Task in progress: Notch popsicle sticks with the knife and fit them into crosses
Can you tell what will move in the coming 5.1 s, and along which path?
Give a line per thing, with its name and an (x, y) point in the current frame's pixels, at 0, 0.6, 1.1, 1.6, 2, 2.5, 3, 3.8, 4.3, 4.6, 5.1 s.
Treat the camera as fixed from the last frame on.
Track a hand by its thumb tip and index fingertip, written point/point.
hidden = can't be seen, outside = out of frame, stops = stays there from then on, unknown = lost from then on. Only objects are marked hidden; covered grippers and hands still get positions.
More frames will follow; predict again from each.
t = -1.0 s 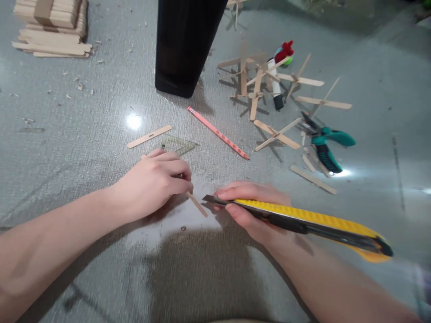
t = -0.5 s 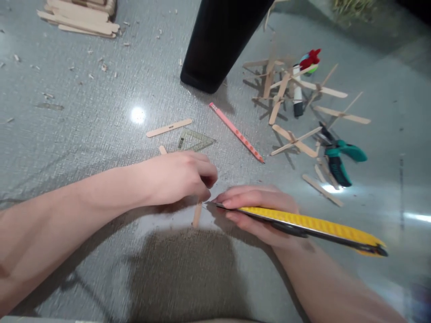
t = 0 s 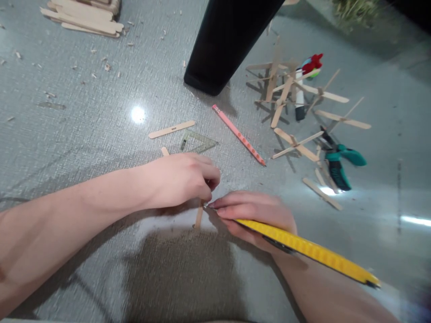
yellow utility knife: (296, 244) (297, 247) (297, 247) (293, 251) (294, 255) (294, 247) (298, 245) (318, 254) (325, 243) (312, 242) (304, 257)
wooden popsicle stick: (201, 205) (199, 209) (198, 212) (197, 216) (198, 215) (204, 217) (202, 220) (198, 224) (204, 207) stops
right hand: (225, 220)/(217, 220) (223, 229)/(214, 229) (224, 229)/(215, 231) (222, 232)/(214, 233) (221, 232)/(212, 233) (222, 229)/(211, 228) (224, 234)/(217, 228) (234, 223)/(228, 222) (234, 212)/(231, 211) (228, 213)/(224, 211) (222, 218)/(219, 218)

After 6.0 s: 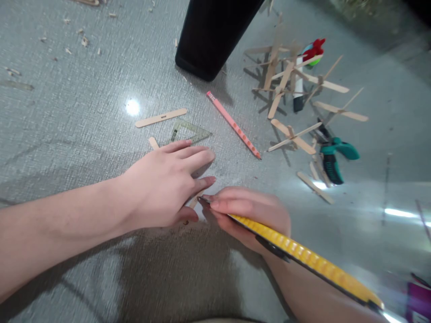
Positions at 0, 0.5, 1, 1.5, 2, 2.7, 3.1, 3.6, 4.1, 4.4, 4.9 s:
yellow utility knife: (295, 252) (296, 257) (296, 258) (293, 258) (285, 272) (315, 246) (333, 238) (347, 235) (343, 238) (315, 244) (300, 244)
wooden popsicle stick: (195, 200) (196, 200) (195, 200) (195, 200) (194, 201) (197, 200) (199, 200) (198, 213) (195, 201) stops
left hand: (198, 214)/(213, 181) (197, 213)/(213, 181) (198, 213)/(213, 181) (197, 214)/(211, 182) (199, 210)/(210, 182) (208, 213)/(202, 180) (202, 191)/(193, 188) (190, 212)/(215, 220) (196, 204)/(211, 192) (199, 216)/(215, 185) (197, 214)/(216, 183)
right hand: (216, 213)/(211, 215) (213, 212)/(209, 215) (213, 214)/(209, 218) (212, 216)/(206, 217) (209, 222)/(204, 226) (225, 208)/(225, 209) (237, 195)/(242, 190) (254, 190)/(254, 188) (247, 199)/(248, 194) (224, 211)/(221, 210) (218, 211)/(213, 207)

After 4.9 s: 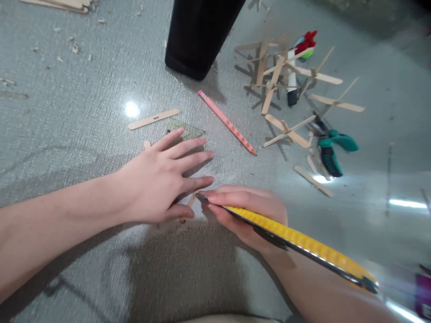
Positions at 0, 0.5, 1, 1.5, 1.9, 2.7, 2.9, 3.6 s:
yellow utility knife: (291, 238) (289, 239) (285, 258) (283, 244) (282, 256) (282, 251) (281, 251) (265, 263)
right hand: (213, 209)/(207, 205) (213, 210)/(207, 206) (209, 215)/(203, 216) (212, 210)/(205, 211) (209, 214)/(204, 216) (209, 213)/(202, 215) (209, 213)/(201, 215) (203, 219)/(196, 219)

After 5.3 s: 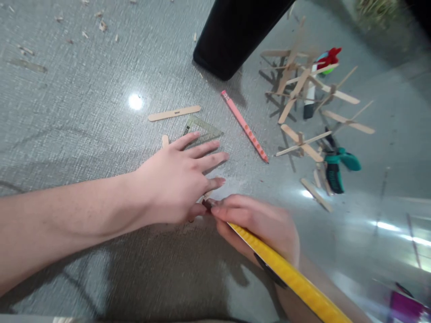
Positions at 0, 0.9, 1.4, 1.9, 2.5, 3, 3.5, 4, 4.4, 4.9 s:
yellow utility knife: (281, 268) (289, 258) (300, 256) (323, 252) (307, 253) (303, 257) (306, 256) (322, 257) (336, 260) (344, 260)
wooden popsicle stick: (205, 197) (204, 197) (205, 197) (210, 198) (209, 199) (210, 198) (209, 199) (215, 191) (212, 196) (208, 202)
left hand: (205, 209)/(221, 184) (205, 211)/(222, 184) (207, 212)/(224, 183) (208, 191)/(194, 197) (206, 185)/(194, 199) (205, 187)/(196, 201) (199, 187)/(192, 202) (204, 196)/(194, 204) (211, 190)/(210, 190) (210, 190)/(204, 195)
right hand: (215, 218)/(212, 229) (221, 218)/(214, 216) (226, 218)/(222, 215) (234, 211)/(240, 206) (225, 212)/(223, 209) (224, 214)/(222, 212) (225, 214)/(225, 213) (238, 208)/(242, 202) (243, 209)/(250, 205) (244, 207)/(249, 205)

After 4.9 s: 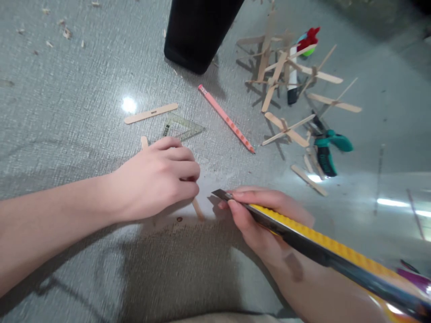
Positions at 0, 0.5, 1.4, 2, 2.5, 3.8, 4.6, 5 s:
yellow utility knife: (320, 248) (288, 251) (291, 249) (302, 257) (299, 249) (296, 239) (279, 252) (284, 252)
wooden popsicle stick: (194, 200) (194, 196) (195, 196) (199, 188) (196, 184) (195, 189) stops
left hand: (194, 188)/(191, 193) (198, 190)/(186, 196) (197, 188)/(184, 195) (189, 190)/(182, 193) (187, 188)/(185, 193) (187, 182)/(192, 194) (191, 183)/(181, 199) (191, 182)/(179, 200)
right hand: (228, 202)/(230, 200) (209, 208)/(205, 208) (212, 208)/(208, 208) (221, 207)/(220, 203) (216, 200)/(211, 195) (214, 202)/(207, 200) (211, 209)/(205, 214) (213, 212)/(208, 213)

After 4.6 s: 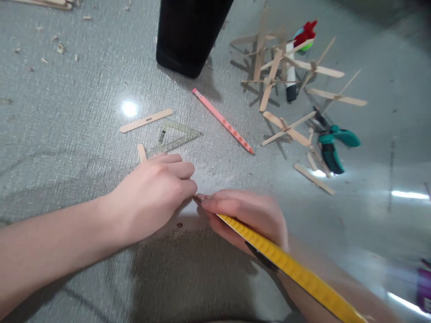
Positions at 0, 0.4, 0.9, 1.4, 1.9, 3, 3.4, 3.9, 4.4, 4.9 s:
yellow utility knife: (281, 260) (286, 260) (293, 247) (289, 246) (286, 252) (290, 247) (286, 251) (281, 259) (294, 254) (286, 250)
left hand: (190, 189)/(181, 205) (190, 188)/(179, 207) (189, 187)/(175, 208) (190, 190)/(180, 207) (189, 189)/(178, 206) (188, 188)/(173, 207) (188, 188)/(174, 208) (183, 191)/(177, 210) (181, 187)/(174, 207) (188, 188)/(172, 208)
right hand: (211, 215)/(204, 221) (213, 218)/(208, 219) (215, 210)/(210, 211) (213, 212)/(206, 210) (211, 211)/(203, 211) (213, 212)/(208, 210) (212, 213)/(206, 211) (213, 218)/(205, 216) (217, 216)/(213, 213) (213, 214)/(205, 209)

